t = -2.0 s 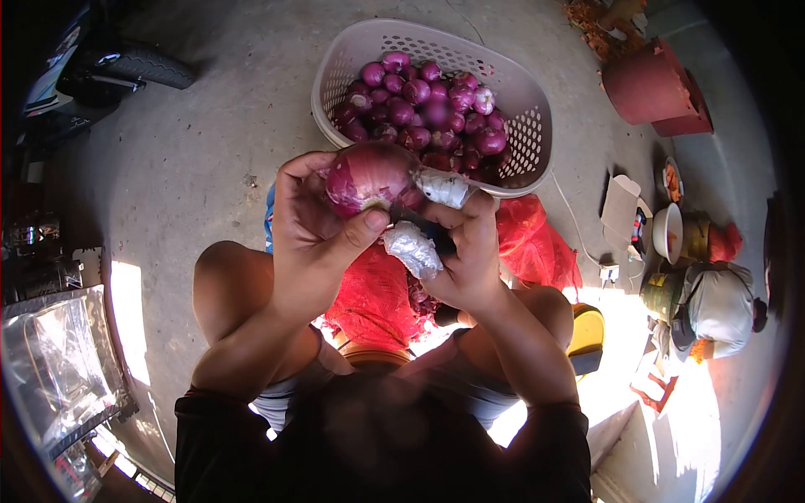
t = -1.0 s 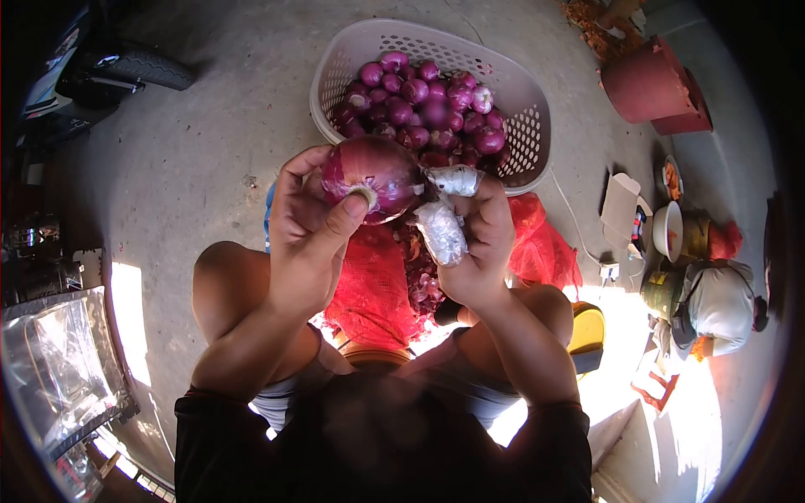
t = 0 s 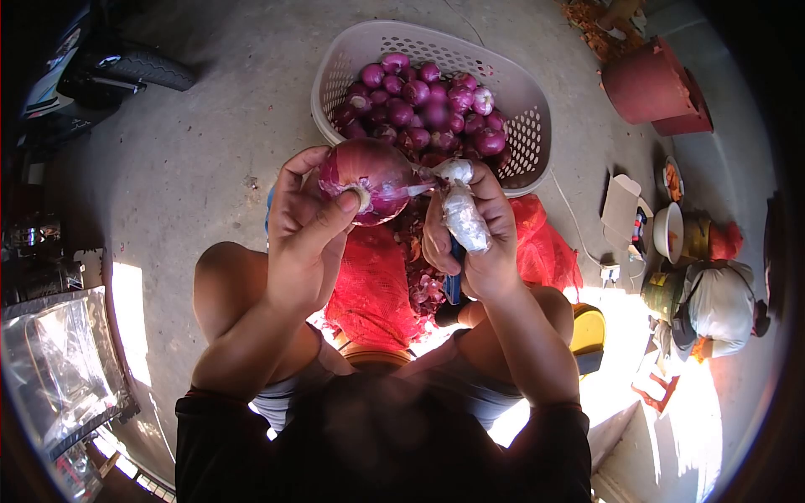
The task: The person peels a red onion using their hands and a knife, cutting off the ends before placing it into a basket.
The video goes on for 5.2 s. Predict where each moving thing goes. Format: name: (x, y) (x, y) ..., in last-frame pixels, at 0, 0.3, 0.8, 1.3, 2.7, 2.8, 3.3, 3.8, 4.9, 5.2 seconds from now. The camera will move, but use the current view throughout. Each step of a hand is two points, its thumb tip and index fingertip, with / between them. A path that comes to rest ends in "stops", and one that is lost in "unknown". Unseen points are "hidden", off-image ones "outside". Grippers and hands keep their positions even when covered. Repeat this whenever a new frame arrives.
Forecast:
large red onion: (366, 181) (358, 176) (352, 177) (359, 183) (370, 192) (369, 194) (373, 214) (368, 227) (367, 185) (350, 184)
blue-handled knife: (453, 258) (460, 249) (461, 242) (461, 235) hidden hidden hidden hidden (462, 242) (456, 232)
left hand: (341, 195)/(335, 146) (327, 183)/(333, 144) (312, 175)/(335, 136) (377, 223)/(348, 132) (375, 237)/(362, 138) (366, 238)/(364, 137) (315, 217)/(393, 172) (300, 213)/(405, 188) (385, 225)/(332, 141) (388, 227)/(325, 142)
right hand: (454, 205)/(442, 176) (480, 191)/(459, 165) (463, 179)/(478, 152) (424, 250)/(445, 180) (420, 252)/(428, 163) (421, 255)/(430, 162) (421, 275)/(427, 176) (424, 288)/(432, 173) (403, 251)/(448, 185) (399, 249)/(442, 162)

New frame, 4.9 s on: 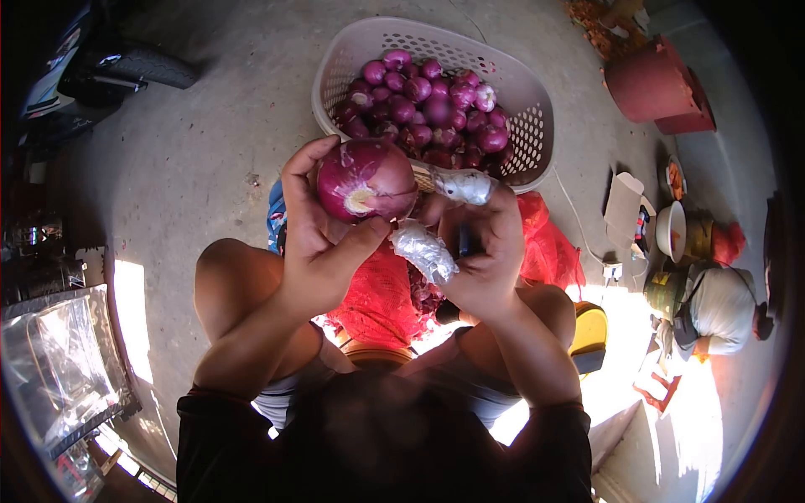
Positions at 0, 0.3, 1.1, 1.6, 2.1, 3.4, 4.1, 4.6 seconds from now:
large red onion: (366, 181) (349, 181) (359, 189) (368, 196) (359, 196) (358, 175) (368, 184) (368, 184)
blue-handled knife: (463, 239) (456, 229) hidden hidden hidden (446, 233) (439, 226) (449, 233)
left hand: (385, 222)/(331, 137) (388, 223)/(324, 138) (377, 235)/(352, 137) (373, 236)/(378, 147) (344, 248)/(365, 142) (375, 221)/(323, 127) (382, 233)/(341, 138) (385, 232)/(336, 147)
right hand: (403, 248)/(449, 181) (399, 246)/(443, 158) (423, 254)/(446, 159) (411, 240)/(423, 166) (412, 262)/(422, 165) (406, 245)/(435, 181) (401, 242)/(433, 176) (402, 233)/(431, 179)

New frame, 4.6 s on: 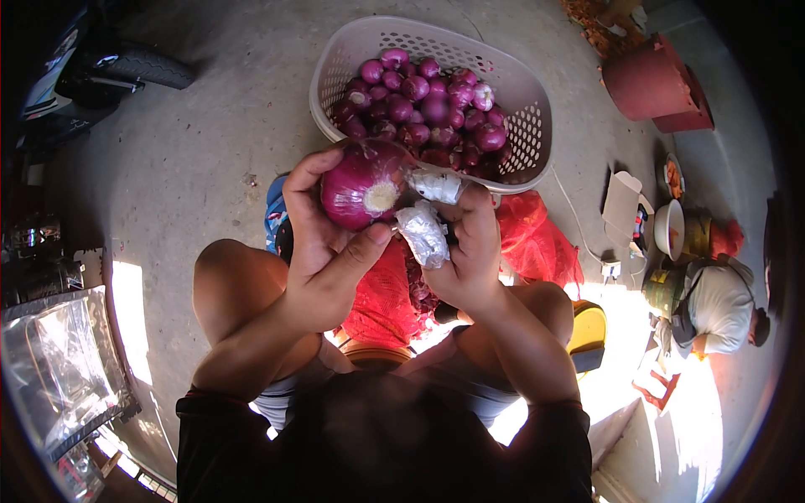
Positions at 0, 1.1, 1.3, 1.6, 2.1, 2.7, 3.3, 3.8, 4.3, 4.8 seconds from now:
left hand: (384, 232)/(334, 146) (381, 231)/(328, 150) (378, 231)/(326, 150) (378, 232)/(325, 151) (382, 233)/(333, 152) (376, 233)/(330, 151) (380, 239)/(332, 156) (376, 234)/(318, 158) (376, 234)/(326, 154) (377, 233)/(329, 152)
right hand: (401, 233)/(430, 178) (393, 231)/(426, 178) (397, 228)/(434, 176) (394, 237)/(429, 172) (392, 236)/(424, 178) (397, 235)/(432, 167) (396, 242)/(428, 174) (400, 231)/(418, 168) (396, 236)/(422, 172) (394, 233)/(415, 193)

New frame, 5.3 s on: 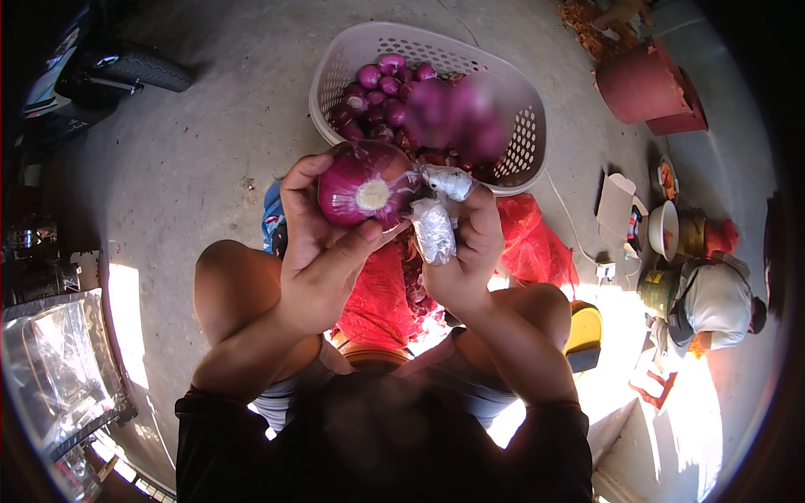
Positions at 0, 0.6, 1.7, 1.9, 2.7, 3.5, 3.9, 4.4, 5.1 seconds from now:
large red onion: (365, 184) (363, 182) (366, 184) (367, 186) (363, 188) (358, 184) (346, 182) (361, 189) (342, 184)
blue-handled knife: (440, 231) (442, 232) (442, 227) (443, 229) hidden hidden hidden (440, 223) (466, 201)
left hand: (369, 227)/(327, 147) (375, 230)/(327, 152) (366, 229)/(328, 145) (374, 233)/(331, 152) (366, 235)/(323, 150) (360, 229)/(315, 147) (337, 222)/(300, 140) (338, 210)/(337, 137) (305, 190)/(323, 129)
right hand: (414, 220)/(434, 182) (394, 236)/(430, 175) (398, 237)/(431, 170) (397, 239)/(430, 176) (416, 218)/(448, 170) (402, 227)/(429, 182) (437, 199)/(462, 159) (396, 237)/(418, 180) (430, 201)/(455, 149)

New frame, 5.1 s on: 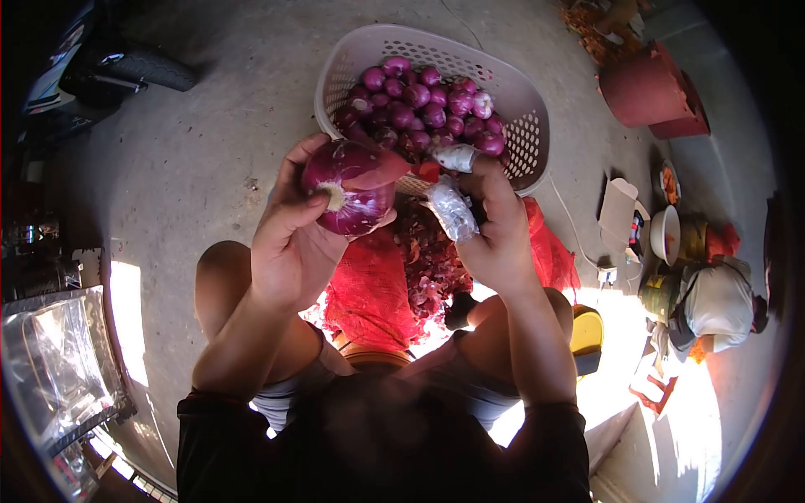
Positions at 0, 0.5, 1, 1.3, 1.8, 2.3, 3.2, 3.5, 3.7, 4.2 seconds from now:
large red onion: (348, 186) (335, 179) (324, 179) (352, 168) (380, 150) hidden hidden hidden hidden hidden
blue-handled knife: (470, 205) (514, 241) (544, 269) (529, 273) (521, 262) (455, 220) (478, 234) (459, 242) (418, 254) (406, 226)
red mesh sack: (370, 289) (370, 289) (370, 289) (370, 289) (370, 289) (370, 289) (370, 289) (368, 271) (380, 269) (351, 237)
left hand: (312, 191)/(330, 131) (347, 199)/(316, 135) (320, 174)/(308, 130) (352, 164)/(341, 136) (384, 145)/(373, 123) (463, 197)/(461, 156) (420, 247)/(401, 204) (370, 330)/(377, 302) (373, 269)/(377, 263) (364, 253)/(365, 244)
right hand: (435, 204)/(461, 153) (448, 255)/(499, 191) (428, 266)/(430, 225) (421, 259)/(428, 219) (422, 259)/(416, 212) (431, 248)/(451, 179) (467, 256)/(473, 223) (451, 265)/(455, 225) (418, 285)/(424, 227) (383, 240)/(384, 209)

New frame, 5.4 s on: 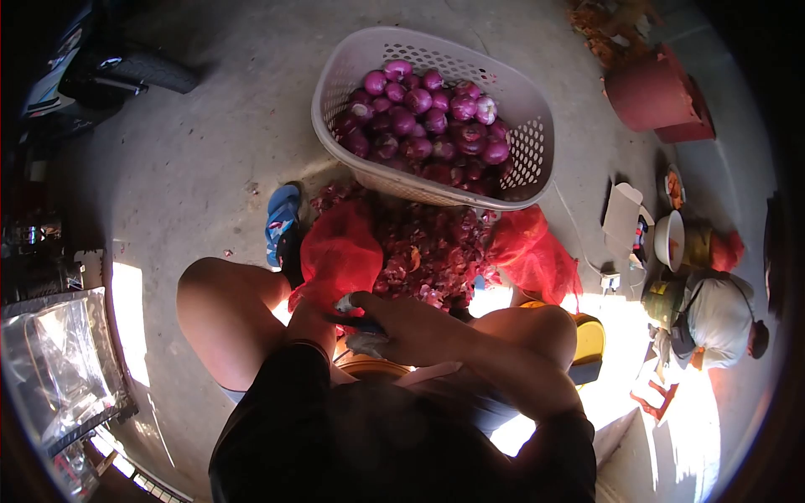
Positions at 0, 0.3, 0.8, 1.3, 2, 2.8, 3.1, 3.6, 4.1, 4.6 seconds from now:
blue-handled knife: (357, 323) (351, 329) (357, 302) (396, 245) (450, 248) (420, 242) (418, 246) (415, 243) (412, 240) (409, 236)
red mesh sack: (340, 251) (339, 252) (341, 254) (361, 276) (362, 334) stops
red onion with papery skin: hidden hidden hidden (346, 259) (361, 233) (371, 250) (369, 263) (360, 273) (351, 285) (351, 251)
left hand: (347, 278)/(346, 265) (345, 278)/(344, 264) (348, 274)/(350, 256) (344, 281)/(371, 244) (351, 215)/(383, 208) (338, 202)/(360, 187) (347, 208)/(384, 197) (325, 221)/(357, 208) (312, 226)/(355, 204) (355, 256)/(352, 210)
right hand: (357, 342)/(349, 303) (357, 353)/(350, 311) (369, 320)/(361, 285) (399, 279)/(402, 252) (443, 268)/(457, 237) (431, 268)/(429, 215) (435, 278)/(421, 217) (406, 298)/(390, 245) (384, 297)/(373, 258) (416, 258)/(408, 220)

